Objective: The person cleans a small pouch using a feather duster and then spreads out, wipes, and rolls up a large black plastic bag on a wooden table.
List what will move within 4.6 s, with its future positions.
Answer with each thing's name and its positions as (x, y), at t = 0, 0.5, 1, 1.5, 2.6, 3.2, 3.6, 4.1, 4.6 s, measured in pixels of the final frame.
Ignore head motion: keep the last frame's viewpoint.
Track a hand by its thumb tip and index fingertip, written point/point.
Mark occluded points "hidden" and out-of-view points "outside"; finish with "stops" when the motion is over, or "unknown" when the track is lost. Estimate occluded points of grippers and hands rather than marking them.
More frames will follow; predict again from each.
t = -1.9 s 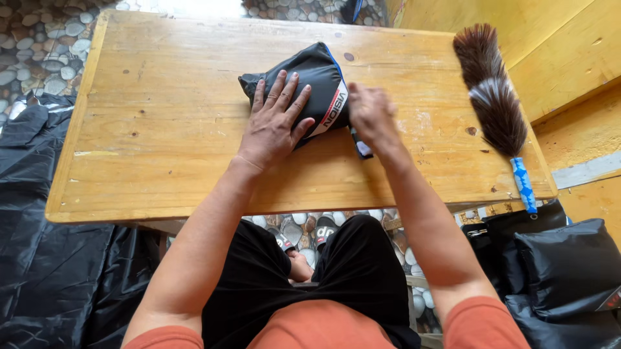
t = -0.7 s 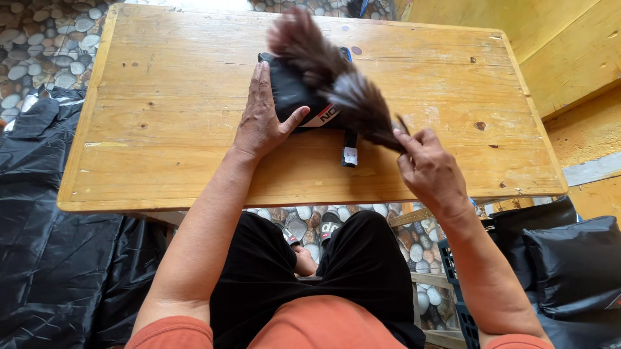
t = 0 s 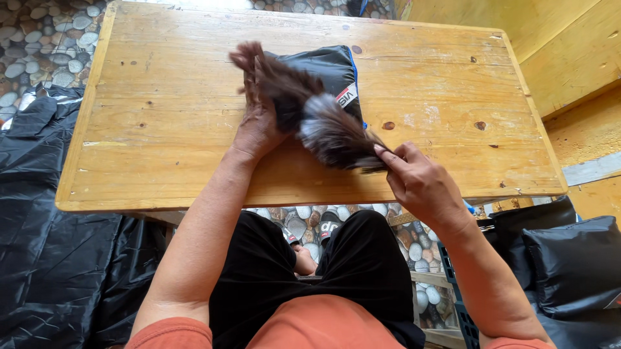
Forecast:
black VISION pouch: (316, 82) (314, 78) (316, 78) (313, 86) (315, 84) (314, 82) (322, 96) stops
feather duster with blue handle: (332, 131) (331, 114) (333, 114) (399, 86) (426, 87) (432, 92) stops
left hand: (313, 123)/(258, 64) (310, 129)/(260, 62) (309, 126)/(262, 60) (316, 133)/(273, 64) (284, 132)/(293, 90) (281, 109)/(289, 78) (274, 70)/(275, 72) (306, 83)/(286, 70) (300, 89)/(276, 75)
right hand: (391, 173)/(379, 150) (391, 172)/(377, 153) (395, 168)/(380, 150) (438, 142)/(431, 121) (454, 139)/(454, 123) (370, 121)/(360, 87) (381, 71)/(386, 92) (372, 68)/(352, 66) (361, 81)/(348, 80)

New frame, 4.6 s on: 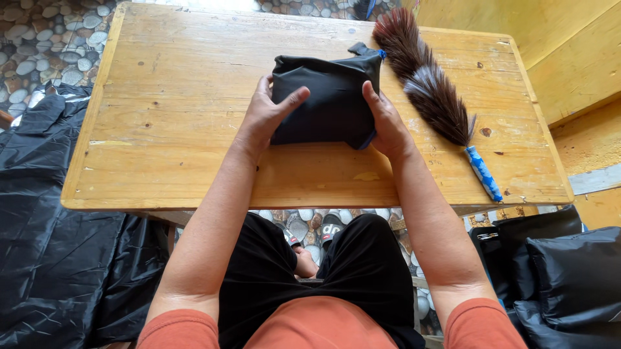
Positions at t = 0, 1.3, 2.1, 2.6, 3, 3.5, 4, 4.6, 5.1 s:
black VISION pouch: (325, 100) (329, 110) (321, 107) (334, 101) (332, 103) (324, 112) (329, 102) stops
feather duster with blue handle: (438, 100) (438, 100) (438, 100) (438, 100) (438, 95) (365, 107) (397, 102) (414, 103) (443, 94)
left hand: (304, 92)/(281, 78) (317, 88)/(304, 80) (288, 81)/(265, 52) (316, 110)/(302, 76) (309, 107)/(292, 72) (291, 91)/(266, 64) (285, 86)/(263, 63) (293, 88)/(269, 65) (303, 96)/(286, 92)
right hand: (366, 86)/(352, 85) (370, 77)/(361, 100) (354, 99)/(363, 99) (425, 113)/(440, 96) (461, 136)/(468, 129) (418, 151)/(409, 127) (438, 150)/(433, 130) (453, 150)/(449, 129) (448, 119)/(478, 91)

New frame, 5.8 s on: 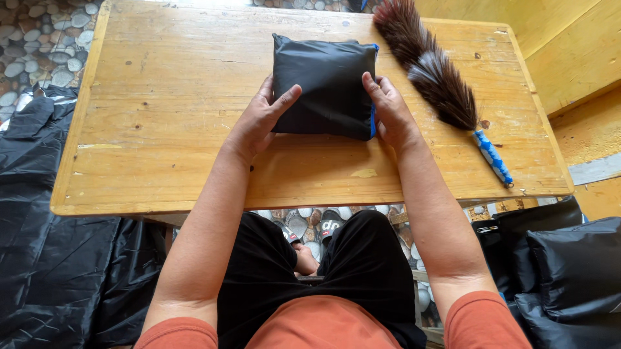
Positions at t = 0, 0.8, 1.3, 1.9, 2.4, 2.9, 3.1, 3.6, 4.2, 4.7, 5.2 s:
black VISION pouch: (323, 88) (323, 95) (327, 93) (328, 91) (331, 89) (333, 87) (331, 85) (331, 82) (319, 83) (318, 71) (317, 71)
left hand: (298, 92)/(288, 73) (304, 93)/(301, 88) (305, 90)/(299, 83) (315, 102)/(306, 83) (321, 106)/(311, 86) (312, 106)/(307, 87) (313, 106)/(308, 90) (285, 99)/(288, 67) (284, 86)/(267, 81) (297, 96)/(291, 81) (304, 92)/(288, 86)
right hand: (364, 77)/(361, 83) (356, 81)/(354, 81) (352, 83)/(355, 82) (349, 89)/(356, 87) (353, 81)/(357, 90) (359, 89)/(364, 80) (366, 89)/(368, 75) (353, 107)/(365, 67) (366, 96)/(378, 59) (351, 105)/(378, 60) (345, 101)/(354, 87)

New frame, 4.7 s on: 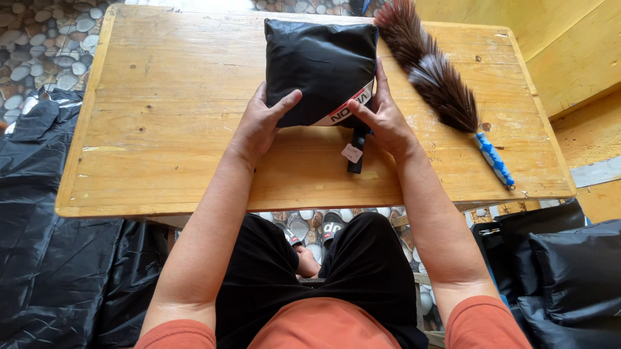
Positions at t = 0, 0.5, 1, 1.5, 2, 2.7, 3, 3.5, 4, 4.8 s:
black VISION pouch: (320, 74) (319, 74) (321, 80) (322, 85) (322, 86) (318, 92) (314, 92) (321, 87) stops
feather duster with blue handle: (443, 90) (443, 90) (443, 90) (443, 90) (443, 87) (363, 95) (361, 100) (405, 83) (424, 81) (433, 78)
left hand: (299, 99)/(293, 84) (306, 95)/(290, 89) (308, 98)/(275, 79) (305, 104)/(275, 78) (302, 104)/(273, 77) (289, 94)/(278, 74) (263, 80)/(263, 72) (296, 93)/(274, 80) (294, 98)/(273, 80) (303, 92)/(287, 73)
right hand: (352, 107)/(379, 63) (347, 104)/(356, 90) (345, 103)/(369, 73) (407, 96)/(413, 85) (469, 121)/(479, 117) (414, 127)/(413, 118) (418, 131)/(417, 123) (438, 121)/(440, 115) (447, 113)/(456, 105) (351, 91)/(356, 82)

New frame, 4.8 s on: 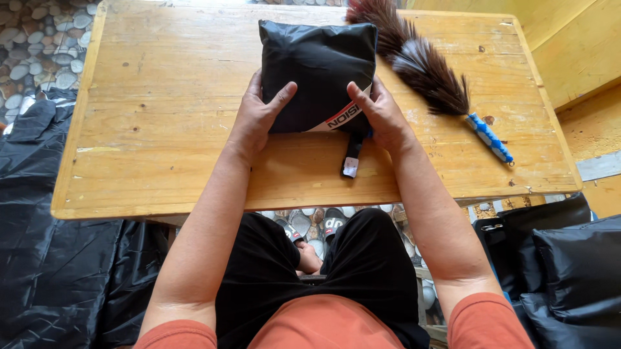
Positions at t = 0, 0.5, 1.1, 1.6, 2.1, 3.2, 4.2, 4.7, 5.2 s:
black VISION pouch: (317, 78) (315, 75) (314, 81) (304, 83) (302, 88) (308, 82) (311, 80) (325, 86) (324, 89)
feather duster with blue handle: (432, 78) (432, 78) (493, 76) (354, 102) (365, 106) (425, 96) (511, 83) (517, 99) (517, 99)
left hand: (297, 88)/(281, 68) (291, 88)/(283, 77) (292, 90)/(284, 80) (298, 85)/(280, 83) (281, 76)/(277, 89) (272, 78)/(276, 86) (276, 82)/(283, 83) (285, 85)/(288, 85) (313, 96)/(298, 91)
right hand: (348, 86)/(353, 76) (404, 73)/(409, 65) (497, 110)/(526, 95) (398, 144)/(385, 123) (407, 143)/(392, 115) (455, 141)/(449, 116) (501, 85)/(549, 73) (368, 81)/(362, 93) (360, 83)/(349, 104)

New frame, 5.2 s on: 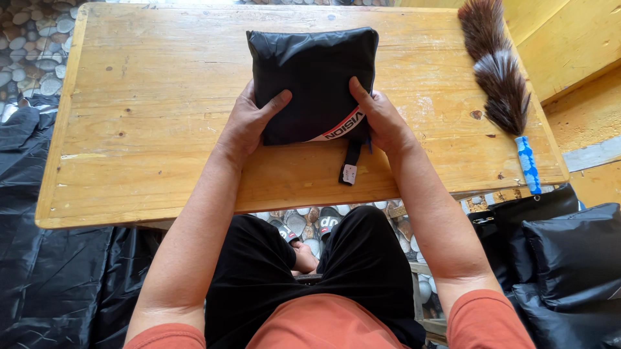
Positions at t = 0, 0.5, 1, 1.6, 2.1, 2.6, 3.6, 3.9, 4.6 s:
black VISION pouch: (312, 86) (315, 85) (310, 91) (309, 92) (334, 96) (388, 111) outside outside outside
left hand: (301, 94)/(286, 89) (297, 94)/(286, 86) (289, 82)/(279, 90) (275, 70)/(272, 85) (313, 86)/(301, 89) (363, 106)/(349, 102) (598, 264)/(568, 247) (615, 289)/(562, 275) (614, 294)/(564, 248)
right hand: (348, 80)/(338, 101) (347, 80)/(345, 101) (343, 83)/(340, 107) (343, 84)/(337, 109) (364, 112)/(371, 107) (425, 124)/(430, 118) outside outside outside

